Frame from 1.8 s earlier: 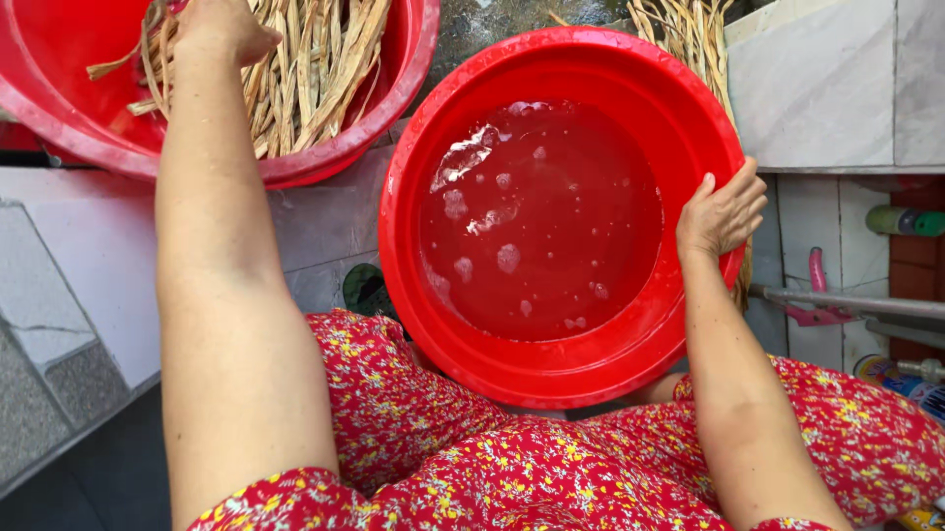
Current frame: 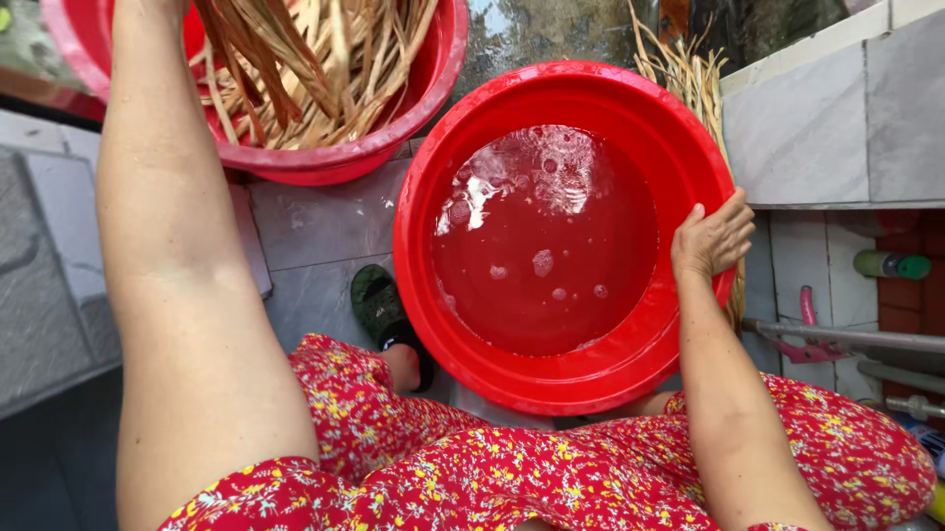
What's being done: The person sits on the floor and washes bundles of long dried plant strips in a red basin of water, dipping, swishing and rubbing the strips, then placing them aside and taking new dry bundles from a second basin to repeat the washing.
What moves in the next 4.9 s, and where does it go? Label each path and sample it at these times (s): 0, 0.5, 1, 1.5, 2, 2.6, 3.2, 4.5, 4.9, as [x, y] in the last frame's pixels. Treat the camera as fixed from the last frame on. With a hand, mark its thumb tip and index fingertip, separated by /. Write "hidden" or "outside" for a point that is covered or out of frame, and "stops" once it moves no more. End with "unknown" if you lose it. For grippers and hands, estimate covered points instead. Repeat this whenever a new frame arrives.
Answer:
bundle of long dried plant strips: hidden hidden hidden [524, 197] [524, 151] [529, 157] [540, 158] [530, 160] [542, 169]
right hand: [696, 206]/[746, 187] [659, 159]/[731, 119] [620, 156]/[633, 138] [554, 212]/[570, 204] [530, 238]/[541, 240] [533, 220]/[533, 219] [526, 203]/[509, 210] [524, 212]/[516, 210] [542, 232]/[532, 228]

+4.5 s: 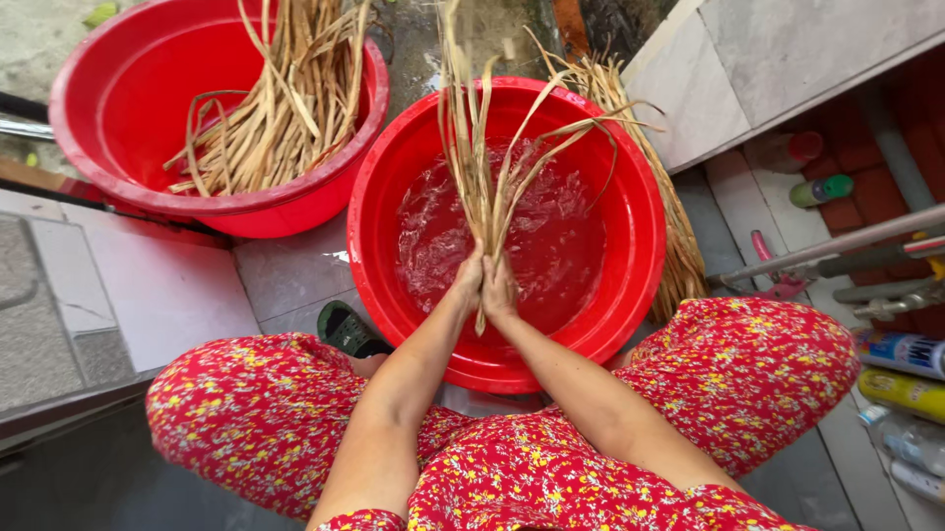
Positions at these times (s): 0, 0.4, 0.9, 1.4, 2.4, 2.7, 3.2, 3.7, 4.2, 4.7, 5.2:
bundle of long dried plant strips: [484, 199] [499, 206] [508, 199] [475, 197] [473, 217] [475, 245] [457, 231] [468, 231] [547, 240] [482, 215] [464, 222]
left hand: [488, 233]/[510, 250] [478, 242]/[470, 256] [499, 231]/[527, 249] [497, 267]/[496, 271] [489, 271]/[495, 266] [489, 280]/[498, 279] [472, 267]/[471, 265] [479, 277]/[476, 273] [525, 313]/[523, 304] [476, 221]/[501, 227] [466, 227]/[494, 225]
right hand: [486, 243]/[483, 245] [511, 260]/[503, 260] [510, 241]/[504, 252] [494, 247]/[487, 246] [506, 237]/[496, 231] [502, 222]/[498, 212] [490, 264]/[488, 272] [488, 275]/[487, 278] [513, 252]/[513, 252] [473, 224]/[485, 221] [465, 234]/[463, 239]

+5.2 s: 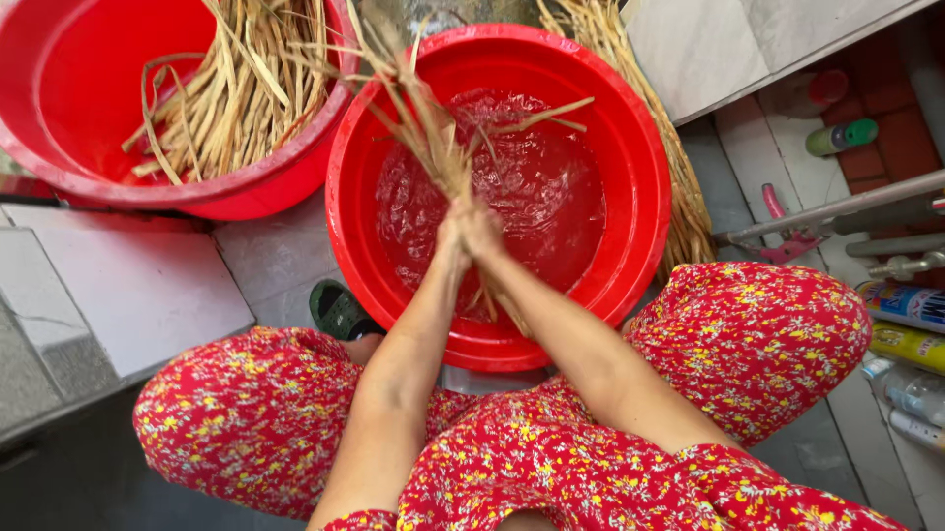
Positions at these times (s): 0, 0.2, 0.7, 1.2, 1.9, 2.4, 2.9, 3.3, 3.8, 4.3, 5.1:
bundle of long dried plant strips: [455, 177] [488, 180] [484, 184] [526, 217] [498, 208] [490, 225] [528, 245] [490, 241] [471, 240] [482, 232] [487, 231]
left hand: [458, 183]/[487, 178] [481, 183]/[505, 193] [512, 190]/[512, 195] [526, 277]/[527, 259] [483, 178]/[507, 184] [477, 181]/[502, 190] [538, 254]/[528, 267] [466, 185]/[493, 201] [449, 173]/[489, 176] [492, 198]/[505, 212] [509, 200]/[512, 207]
right hand: [456, 190]/[455, 195] [478, 189]/[478, 200] [492, 167]/[492, 188] [497, 211]/[500, 207] [491, 170]/[498, 159] [486, 180]/[488, 178] [503, 217]/[507, 207] [483, 177]/[475, 196] [465, 183]/[468, 164] [493, 169]/[481, 170] [572, 150]/[538, 166]

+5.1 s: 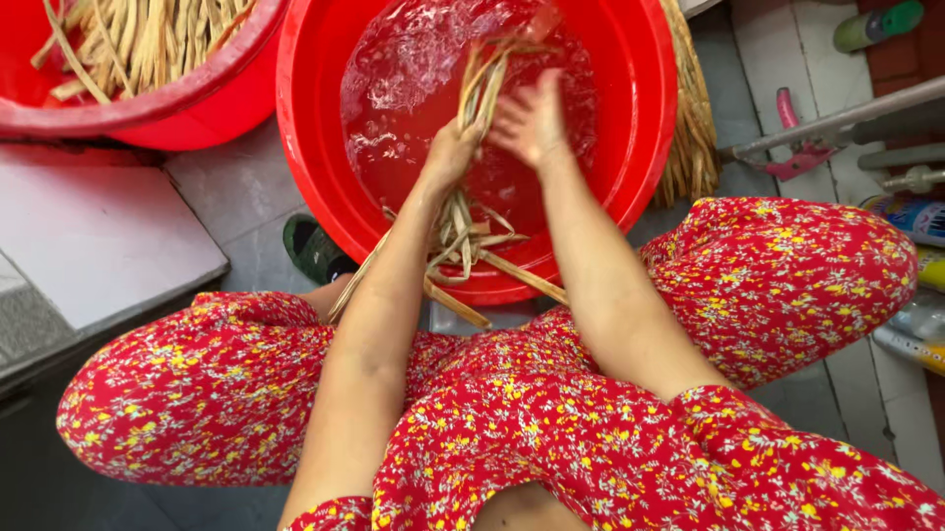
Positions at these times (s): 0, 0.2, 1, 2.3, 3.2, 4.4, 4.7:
bundle of long dried plant strips: [461, 162] [469, 171] [444, 122] [435, 113] [448, 124] [433, 107] [451, 133]
left hand: [484, 127]/[487, 134] [496, 152]/[497, 166] [375, 61]/[340, 46] [421, 129]/[426, 115] [428, 155]/[440, 173] [441, 157]/[452, 164] [462, 173]/[470, 192]
right hand: [552, 65]/[516, 84] [457, 116]/[454, 116] [540, 79]/[519, 84] [475, 86]/[499, 75] [548, 22]/[522, 45] [437, 112]/[433, 116] [502, 82]/[487, 93]

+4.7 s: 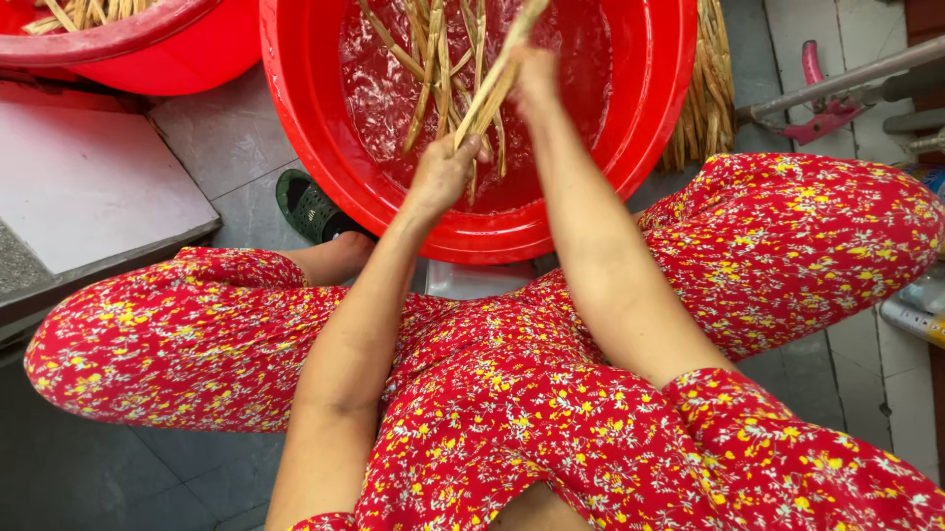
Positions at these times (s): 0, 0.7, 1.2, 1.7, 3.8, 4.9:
bundle of long dried plant strips: [461, 89] [431, 77] [442, 76] [436, 76] [335, 50] [432, 26]
left hand: [472, 132]/[479, 153] [425, 115]/[434, 116] [446, 108]/[452, 105] [431, 112]/[437, 111] [355, 62]/[364, 60] [453, 102]/[459, 111]
right hand: [517, 35]/[501, 47] [493, 108]/[503, 114] [453, 50]/[458, 61] [442, 72]/[443, 86] unknown

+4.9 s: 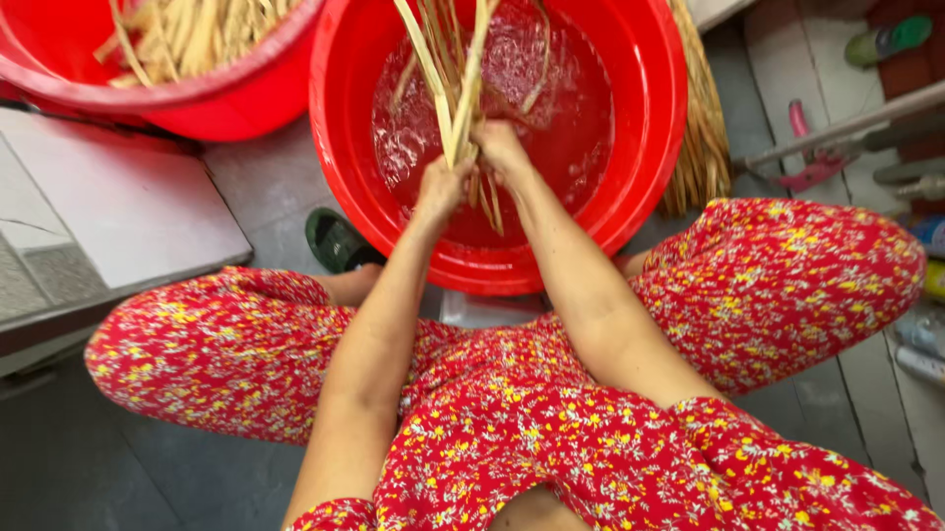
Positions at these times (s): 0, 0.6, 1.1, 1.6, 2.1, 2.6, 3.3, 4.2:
bundle of long dried plant strips: [455, 96] [317, 111] [414, 91] [418, 102] [431, 130] [327, 122] [420, 96] [352, 41]
left hand: [472, 160]/[477, 168] [340, 107]/[354, 101] [426, 135]/[429, 141] [437, 156]/[430, 160] [448, 162]/[451, 172] [357, 132]/[366, 144] [441, 143]/[442, 131] [395, 106]/[393, 102]
right hand: [467, 117]/[461, 133] [626, 55]/[581, 67] [462, 163]/[475, 162] [469, 176]/[482, 183] [442, 143]/[441, 159] unknown

